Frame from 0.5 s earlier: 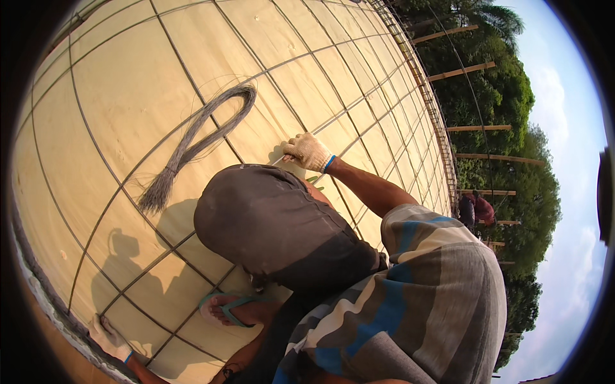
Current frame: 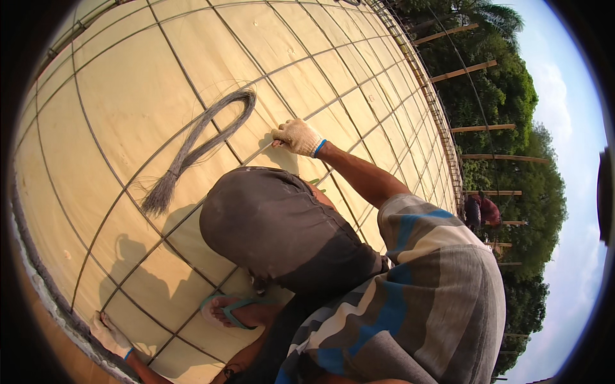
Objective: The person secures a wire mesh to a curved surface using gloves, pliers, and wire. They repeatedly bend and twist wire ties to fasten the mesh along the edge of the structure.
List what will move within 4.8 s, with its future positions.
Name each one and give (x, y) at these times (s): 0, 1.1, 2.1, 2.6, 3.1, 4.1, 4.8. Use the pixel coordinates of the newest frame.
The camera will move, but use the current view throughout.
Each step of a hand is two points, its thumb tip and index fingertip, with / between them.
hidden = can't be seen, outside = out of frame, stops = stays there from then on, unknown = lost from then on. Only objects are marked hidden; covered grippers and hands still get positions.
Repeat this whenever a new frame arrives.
long thin steel rebar rod: (256, 155) (249, 141) (255, 151) (273, 159) (280, 163) (260, 154) (264, 153)
right hand: (276, 145)/(280, 139) (272, 130)/(272, 124) (272, 144)/(271, 140) (289, 154)/(292, 149) (295, 155)/(299, 152) (277, 144)/(281, 135) (283, 139)/(286, 136)

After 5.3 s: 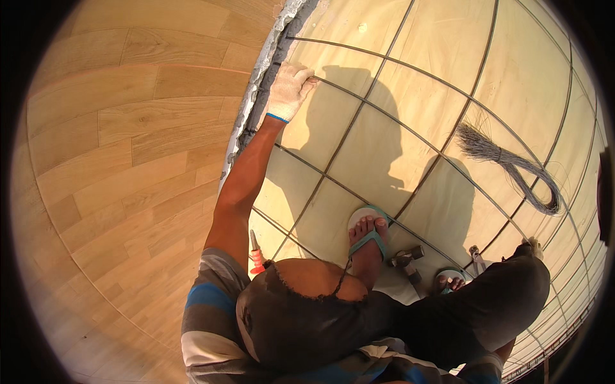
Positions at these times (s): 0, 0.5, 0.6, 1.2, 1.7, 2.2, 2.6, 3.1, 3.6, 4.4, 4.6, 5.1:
long thin steel rebar rod: (493, 201) (496, 207) (496, 207) (495, 204) (495, 203) (500, 196) (503, 191) (504, 190) (503, 196) stops
left hand: (315, 82)/(311, 72) (311, 85)/(299, 72) (303, 85)/(284, 74) (266, 68)/(265, 73) (274, 72)/(278, 74) (275, 72)/(284, 76) (276, 70)/(280, 76) (280, 68)/(283, 75) (279, 71)/(288, 77) (278, 70)/(288, 77) (277, 71)/(287, 79) (276, 65)/(276, 70)
right hand: (531, 246)/(532, 244) (528, 251)/(531, 243) (528, 251)/(531, 242) (529, 253)/(530, 244) (530, 252)/(531, 246) (534, 242)/(536, 233) (539, 236)/(540, 228) (541, 234)/(543, 228) (540, 237)/(541, 227) (538, 240)/(539, 234) (538, 239)/(538, 232) (532, 237)/(533, 233)

